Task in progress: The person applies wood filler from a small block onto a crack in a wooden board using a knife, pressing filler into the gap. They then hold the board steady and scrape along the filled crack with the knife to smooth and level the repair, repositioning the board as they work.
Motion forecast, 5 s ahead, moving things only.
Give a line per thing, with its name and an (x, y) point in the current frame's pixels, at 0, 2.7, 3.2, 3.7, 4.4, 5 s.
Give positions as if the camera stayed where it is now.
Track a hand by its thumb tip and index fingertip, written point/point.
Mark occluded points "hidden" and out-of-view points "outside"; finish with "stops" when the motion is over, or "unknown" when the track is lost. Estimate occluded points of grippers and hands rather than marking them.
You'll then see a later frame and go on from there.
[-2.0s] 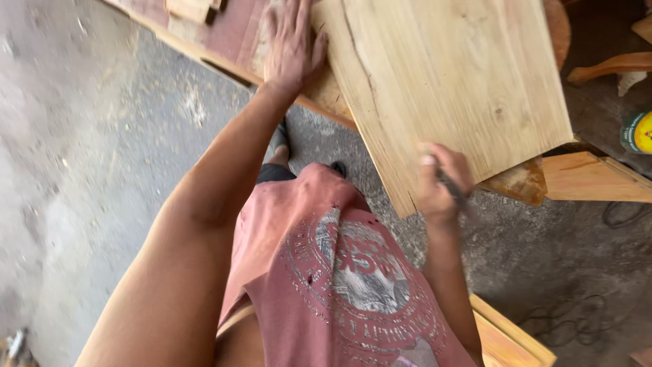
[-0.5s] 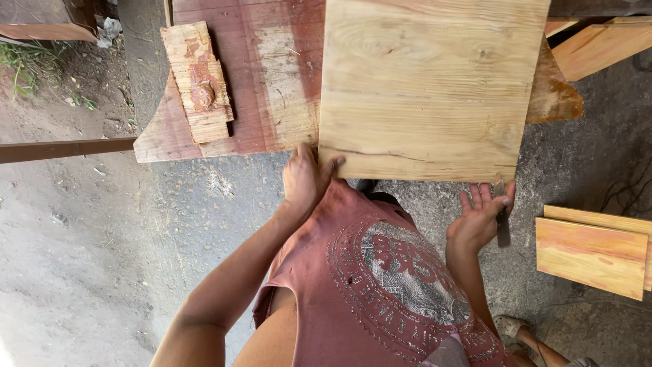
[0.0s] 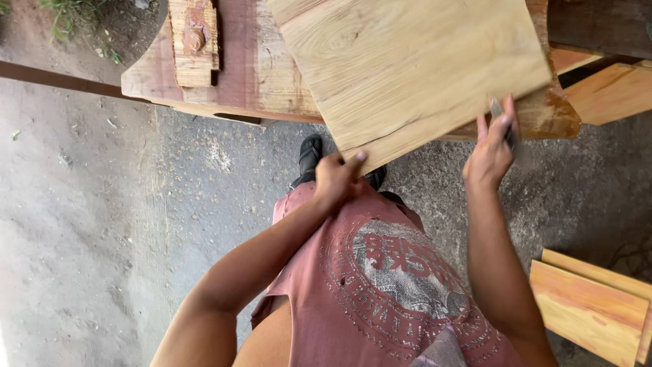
pale cracked wooden board: (407, 61) hidden hidden (430, 75) (438, 45) (402, 14)
flat metal knife: (506, 127) (433, 212) (447, 199) (473, 163) (500, 101) (385, 72)
right hand: (513, 110)/(514, 89) (418, 172)/(416, 165) (433, 167)/(439, 156) (443, 150)/(443, 139) (459, 109)/(453, 103) (349, 93)/(341, 86)

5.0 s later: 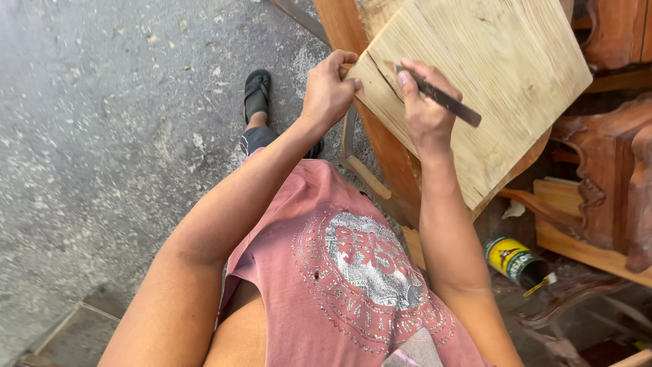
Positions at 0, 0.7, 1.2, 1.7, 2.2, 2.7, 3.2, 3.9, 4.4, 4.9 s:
pale cracked wooden board: (479, 82) (471, 55) (477, 58) (477, 60) (472, 56) (476, 60) (475, 60) stops
flat metal knife: (438, 96) (425, 69) (428, 84) (425, 91) (429, 97) (425, 84) (422, 95) (424, 94) (415, 98) (411, 104)
left hand: (357, 80)/(355, 60) (358, 83)/(363, 60) (368, 89)/(370, 68) (368, 88)/(368, 70) (364, 87)/(366, 70) (360, 85)/(361, 67) (362, 86)/(364, 68) (366, 88)/(366, 70) stops
right hand: (402, 73)/(404, 61) (392, 57)/(391, 49) (400, 67)/(398, 59) (400, 75)/(398, 66) (406, 84)/(401, 74) (398, 70)/(398, 60) (396, 78)/(397, 69) stops

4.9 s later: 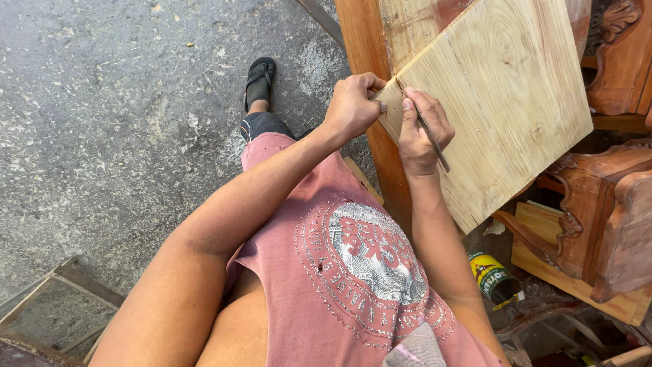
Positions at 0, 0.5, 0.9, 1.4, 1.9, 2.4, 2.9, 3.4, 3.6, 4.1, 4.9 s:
flat metal knife: (425, 127) (448, 130) (448, 133) (451, 135) (419, 144) (422, 146) (435, 139) (419, 150) (421, 133) (447, 129) (466, 103)
right hand: (410, 100)/(411, 91) (422, 109)/(423, 101) (420, 112)/(419, 104) (424, 117)/(426, 107) (409, 114)/(412, 103) (411, 118)/(410, 111) (418, 114)/(419, 105) (406, 121)/(408, 113) (411, 112)/(413, 104) (435, 99)/(436, 91) (436, 88)/(433, 85)

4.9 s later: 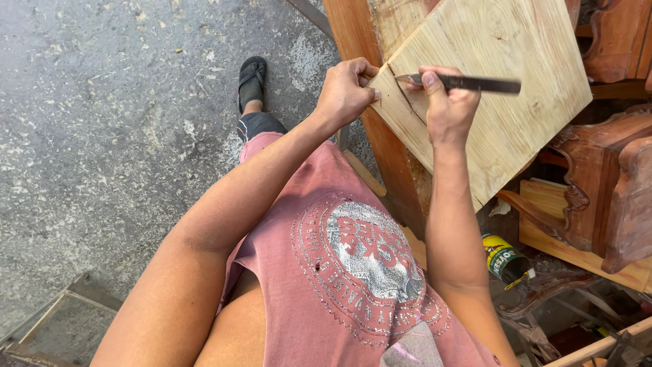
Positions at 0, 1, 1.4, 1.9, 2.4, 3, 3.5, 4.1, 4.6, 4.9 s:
pale cracked wooden board: (483, 82) (482, 84) (481, 85) (483, 76) (483, 83) (479, 81) (470, 91) (450, 110) (504, 159) (564, 163)
flat metal knife: (458, 83) (448, 108) (428, 118) (455, 87) (437, 103) (452, 132) (450, 187) (383, 185) (367, 277) (383, 258)
left hand: (380, 91)/(381, 73) (374, 93)/(374, 76) (372, 93)/(372, 75) (373, 92)/(374, 75) (371, 96)/(371, 78) (372, 92)/(370, 74) (343, 101)/(360, 65) (329, 85)/(377, 74) (403, 162)/(455, 162) outside
right hand: (427, 71)/(423, 67) (421, 93)/(422, 86) (403, 95)/(406, 90) (428, 73)/(421, 72) (406, 89)/(407, 84) (417, 115)/(420, 108) (443, 167)/(446, 159) (384, 164)/(388, 158) (382, 272)/(385, 265) (398, 256)/(398, 240)

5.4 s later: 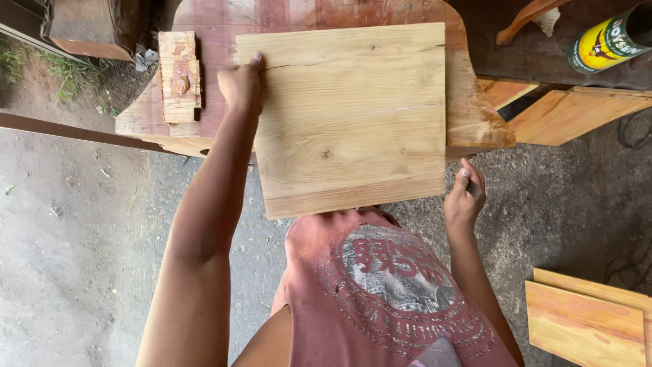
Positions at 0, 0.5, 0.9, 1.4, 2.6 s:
pale cracked wooden board: (348, 118) (360, 127) (361, 121) (361, 114) (366, 93)
flat metal knife: (469, 183) (476, 199) (458, 178) (437, 189) (486, 205)
left hand: (261, 48)/(258, 67) (302, 173)/(283, 181) (296, 167)/(294, 177) (291, 163)/(291, 176) (297, 63)/(272, 56)
right hand: (466, 167)/(464, 158) (476, 181)/(478, 172) (451, 160)/(453, 147) (431, 173)/(430, 163) (500, 193)/(488, 185)

